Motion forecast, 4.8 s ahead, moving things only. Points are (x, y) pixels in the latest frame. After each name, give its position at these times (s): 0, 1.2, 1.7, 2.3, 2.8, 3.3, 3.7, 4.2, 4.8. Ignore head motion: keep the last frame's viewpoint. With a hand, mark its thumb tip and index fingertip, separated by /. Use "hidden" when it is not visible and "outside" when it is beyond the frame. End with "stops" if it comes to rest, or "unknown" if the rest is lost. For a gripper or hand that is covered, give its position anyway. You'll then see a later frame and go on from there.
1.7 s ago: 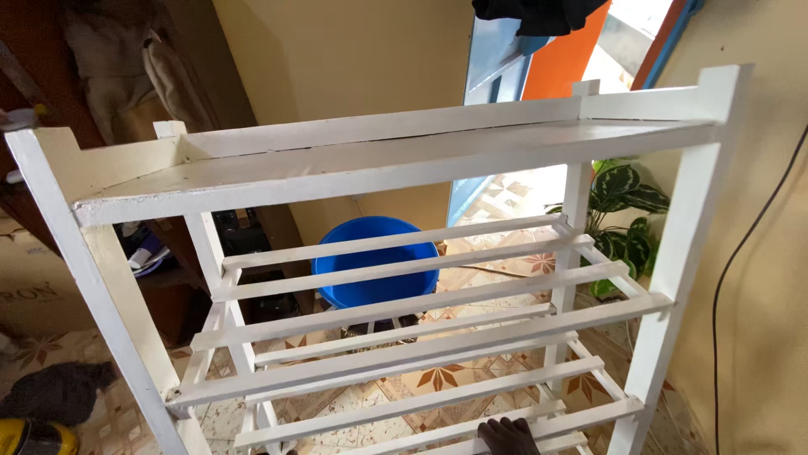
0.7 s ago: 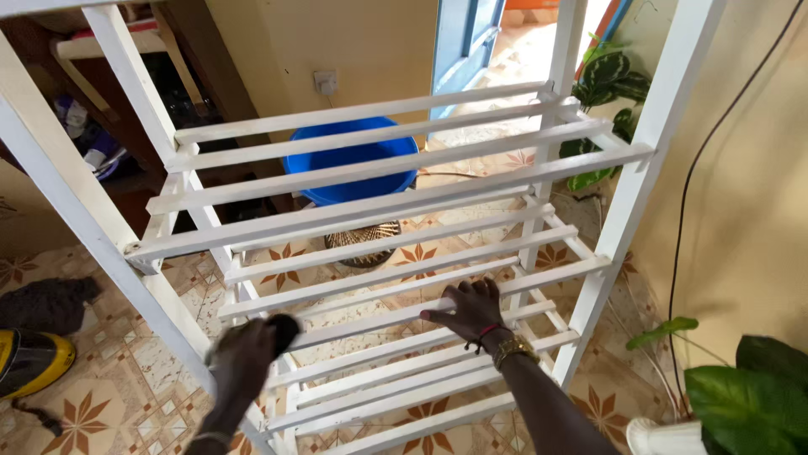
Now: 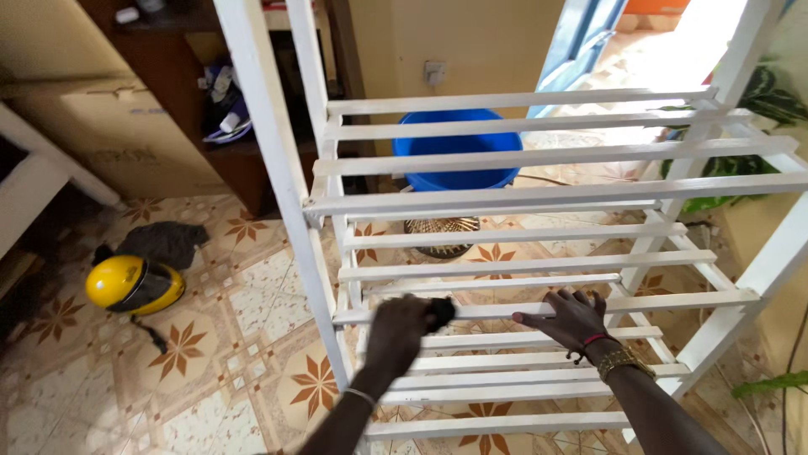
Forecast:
black cloth: (433, 315) (392, 316) (334, 294) (352, 252) (353, 257) (353, 262) (411, 314) (370, 287) (547, 275)
left hand: (431, 319)/(424, 320) (372, 301)/(375, 304) (346, 293)/(341, 294) (355, 248)/(352, 246) (355, 251)/(352, 253) (356, 258)/(354, 255) (405, 313)/(400, 304) (358, 263)/(351, 261) (549, 258)/(549, 275)
right hand: (517, 326)/(549, 313) (511, 323)/(533, 316) (520, 332)/(546, 328) (519, 340)/(544, 335) (519, 342)/(544, 331) (516, 339)/(541, 330) (517, 341)/(543, 332) (515, 340)/(542, 334) (516, 341)/(526, 320)

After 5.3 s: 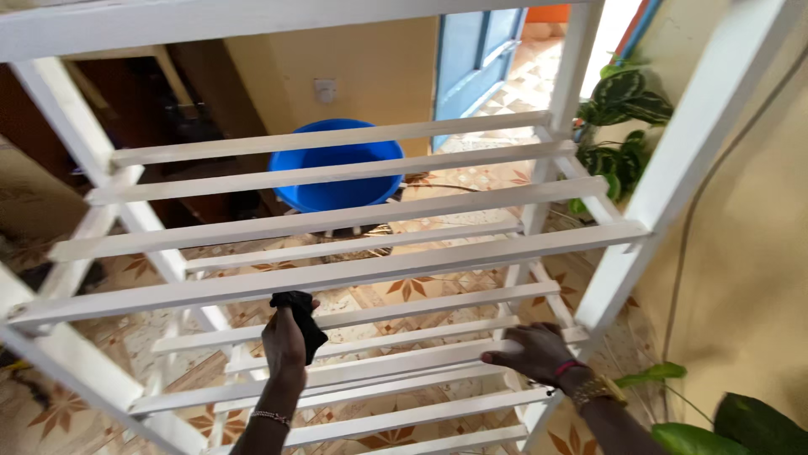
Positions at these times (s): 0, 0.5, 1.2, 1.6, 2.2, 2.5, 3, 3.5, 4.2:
black cloth: (300, 321) (489, 277) (486, 296) (517, 287) (469, 304) (546, 297) (358, 340) (290, 359) (263, 384)
left hand: (283, 297)/(310, 301) (510, 272)/(493, 262) (487, 298)/(485, 286) (500, 302)/(514, 290) (467, 287)/(464, 273) (541, 311)/(539, 300) (366, 339)/(357, 344) (284, 378)/(283, 370) (311, 382)/(312, 361)
right hand: (485, 361)/(509, 353) (481, 358)/(502, 338) (486, 368)/(504, 350) (488, 369)/(500, 351) (512, 360)/(517, 341) (511, 338)/(517, 328) (429, 365)/(442, 344) (383, 365)/(408, 356) (331, 388)/(337, 347)

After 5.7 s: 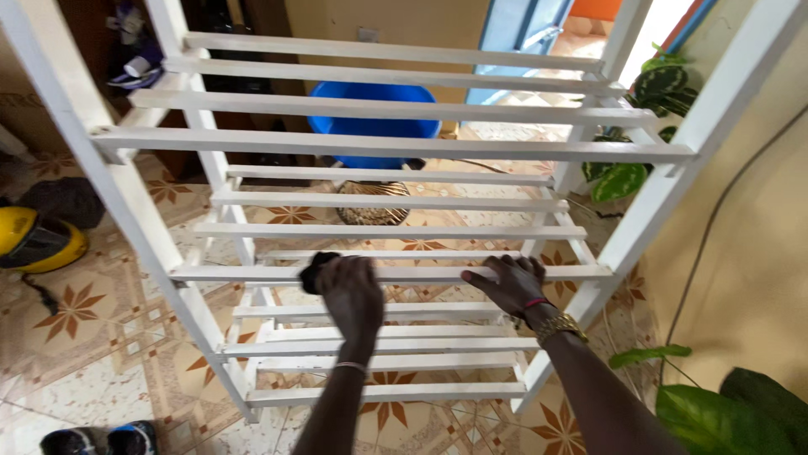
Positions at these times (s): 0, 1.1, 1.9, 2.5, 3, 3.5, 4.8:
black cloth: (319, 273) (398, 266) (389, 271) (470, 255) (426, 259) (510, 247) (502, 251)
left hand: (368, 264)/(366, 268) (428, 277)/(436, 268) (386, 275)/(397, 267) (474, 253)/(481, 249) (417, 268)/(430, 257) (517, 262)/(527, 252) (469, 303)/(448, 266)
right hand: (462, 280)/(483, 269) (463, 278)/(476, 270) (522, 275)/(518, 262) (530, 264)/(528, 255) (532, 268)/(528, 260) (520, 262)/(520, 252) (505, 259)/(511, 249)

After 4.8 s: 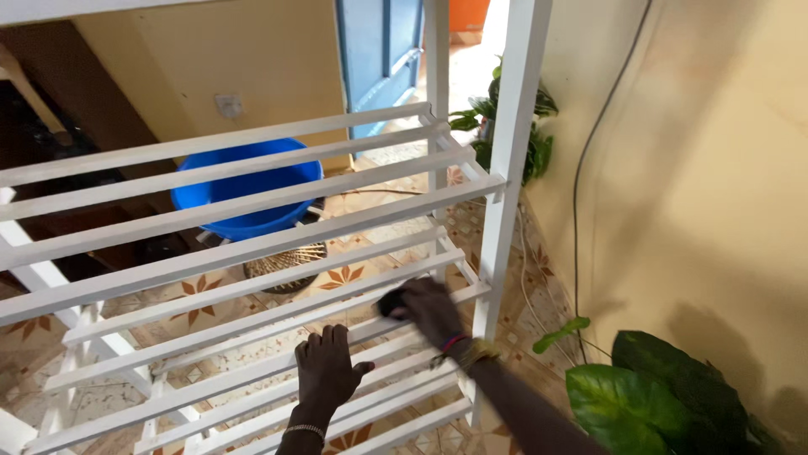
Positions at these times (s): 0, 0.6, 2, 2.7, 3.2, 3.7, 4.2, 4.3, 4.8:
black cloth: (393, 303) (462, 269) (424, 242) (439, 245) (451, 249) (354, 288) (446, 250) (441, 251) (419, 247)
left hand: (373, 366)/(344, 334) (381, 376)/(345, 343) (375, 336)/(344, 348) (377, 337)/(344, 349) (380, 338)/(348, 347) (379, 340)/(341, 354) (378, 334)/(345, 346) (376, 336)/(343, 351) (378, 334)/(344, 344)
right hand: (397, 311)/(402, 299) (456, 283)/(461, 281) (432, 247)/(421, 243) (430, 248)/(437, 247) (458, 246)/(457, 247) (363, 276)/(366, 274) (454, 239)/(455, 242) (449, 239)/(451, 248) (412, 235)/(414, 235)

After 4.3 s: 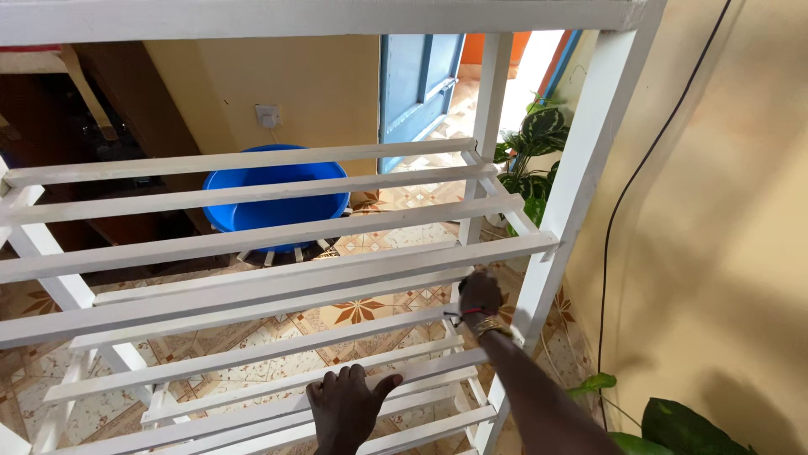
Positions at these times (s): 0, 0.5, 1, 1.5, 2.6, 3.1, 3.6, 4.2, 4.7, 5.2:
black cloth: (466, 286) (447, 282) (459, 273) (468, 238) hidden (417, 300) (437, 300) (420, 287) (463, 263) (455, 263)
left hand: (399, 381)/(361, 392) (402, 378)/(362, 384) (402, 375)/(361, 384) (398, 369)/(359, 385) (395, 372)/(356, 375) (392, 363)/(357, 394) (429, 299)/(436, 285) (420, 271)/(412, 268) (470, 265)/(467, 258) (454, 272)/(450, 252)
right hand: (476, 274)/(476, 283) (441, 269)/(443, 269) (459, 261)/(464, 253) (457, 248)/(462, 240) (447, 265)/(447, 259) (435, 296)/(431, 299) (438, 303)/(434, 293) (434, 314)/(443, 307) (440, 310)/(453, 304) (437, 318)/(452, 307)

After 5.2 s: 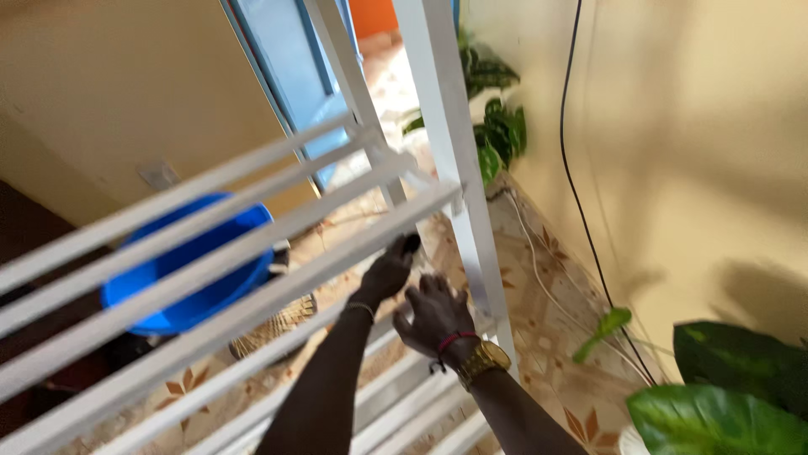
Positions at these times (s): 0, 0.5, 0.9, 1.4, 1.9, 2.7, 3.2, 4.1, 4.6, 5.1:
black cloth: (412, 243) (411, 237) (373, 233) hidden hidden hidden hidden hidden (215, 392) outside
left hand: (413, 253)/(404, 232) (409, 243)/(407, 234) (394, 250)/(396, 237) (400, 253)/(398, 245) (399, 256)/(398, 246) (394, 260)/(395, 248) (389, 263)/(390, 250) (369, 273)/(371, 258) (205, 399)/(219, 386) outside
right hand: (399, 318)/(414, 298) (395, 320)/(412, 291) (396, 330)/(415, 297) (396, 337)/(417, 305) (399, 337)/(421, 304) (401, 338)/(422, 305) (399, 332)/(421, 299) (402, 329)/(422, 302) (397, 337)/(415, 307) unknown

